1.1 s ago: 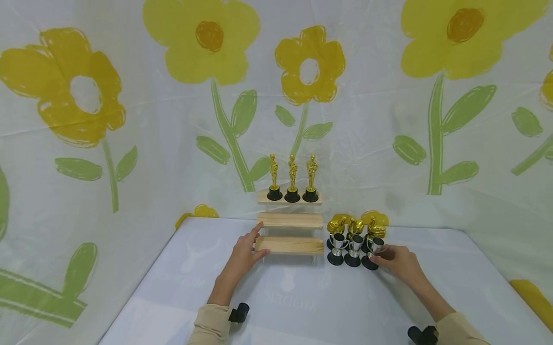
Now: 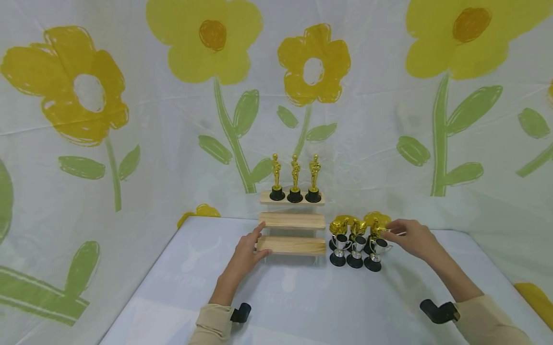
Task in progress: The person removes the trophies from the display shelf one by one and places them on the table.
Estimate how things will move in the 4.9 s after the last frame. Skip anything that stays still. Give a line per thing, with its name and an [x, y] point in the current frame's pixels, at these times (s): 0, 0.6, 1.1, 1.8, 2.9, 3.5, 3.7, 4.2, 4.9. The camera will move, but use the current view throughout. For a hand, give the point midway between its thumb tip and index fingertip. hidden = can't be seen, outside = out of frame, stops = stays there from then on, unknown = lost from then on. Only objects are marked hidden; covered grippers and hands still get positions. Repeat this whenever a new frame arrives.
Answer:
gold statuette trophy with black base: [314, 179] [314, 179] [314, 179] [314, 178] [316, 178] [317, 179] [317, 180] [319, 187] [333, 207]
right hand: [383, 234] [355, 210] [327, 193] [310, 188] [310, 194] [310, 194] [311, 193] [312, 203] [326, 224]

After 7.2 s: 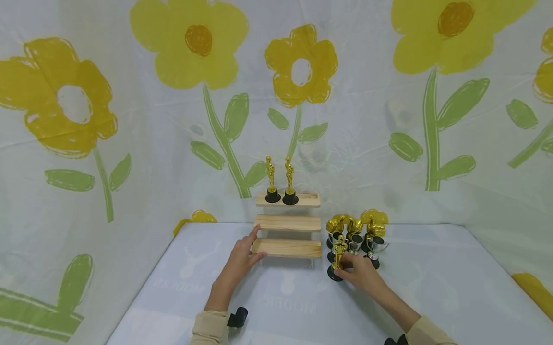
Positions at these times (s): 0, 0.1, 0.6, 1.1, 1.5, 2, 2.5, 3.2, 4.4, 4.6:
right hand: [334, 271] [334, 271] [334, 272] [335, 272] [335, 272] [340, 269] [349, 264] [340, 228] [294, 196] [290, 194]

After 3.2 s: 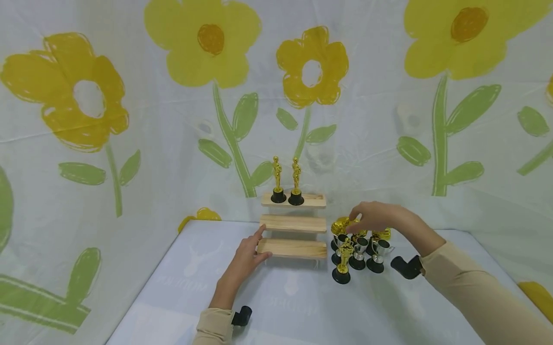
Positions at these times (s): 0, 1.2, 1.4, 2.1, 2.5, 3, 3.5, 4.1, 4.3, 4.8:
gold statuette trophy with black base: [296, 182] [296, 182] [296, 181] [296, 181] [296, 182] [297, 182] [298, 182] [300, 192] [306, 195] [343, 200]
right hand: [347, 230] [301, 196] [296, 194] [292, 196] [291, 197] [291, 197] [292, 198] [295, 208] [301, 213] [336, 216]

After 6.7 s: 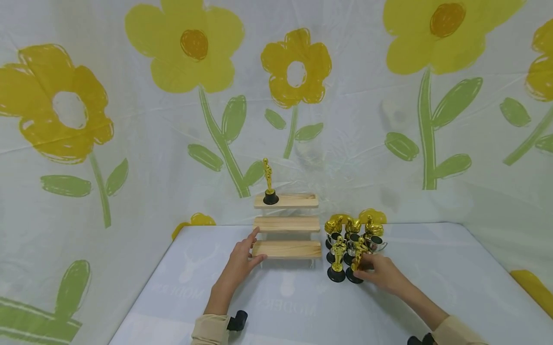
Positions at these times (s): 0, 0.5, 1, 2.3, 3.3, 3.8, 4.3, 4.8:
right hand: [354, 275] [354, 275] [353, 274] [357, 271] [371, 247] [354, 221] [332, 204] [302, 198]

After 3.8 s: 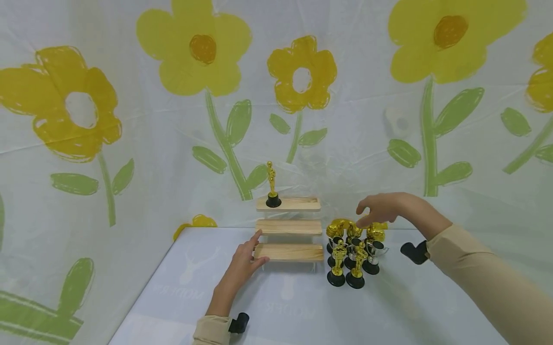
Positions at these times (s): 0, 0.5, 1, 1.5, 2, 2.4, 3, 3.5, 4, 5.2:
gold statuette trophy with black base: [272, 185] [272, 185] [272, 185] [272, 185] [272, 185] [273, 184] [274, 185] [274, 185] [275, 186] [298, 197]
right hand: [356, 225] [334, 208] [305, 201] [288, 190] [271, 189] [269, 193] [270, 198] [271, 200] [272, 200] [296, 212]

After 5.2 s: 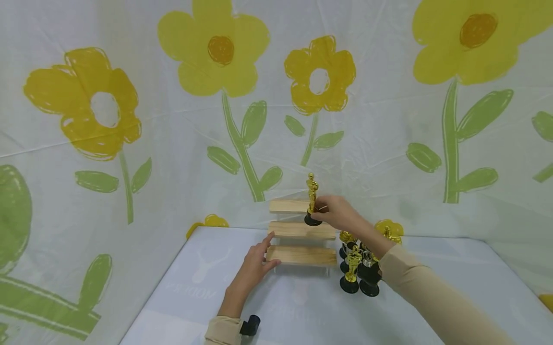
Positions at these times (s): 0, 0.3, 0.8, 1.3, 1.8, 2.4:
gold statuette trophy with black base: [312, 199] [333, 202] [374, 211] [397, 238] [396, 270] [395, 277]
right hand: [310, 215] [329, 218] [370, 228] [392, 255] [393, 284] [391, 291]

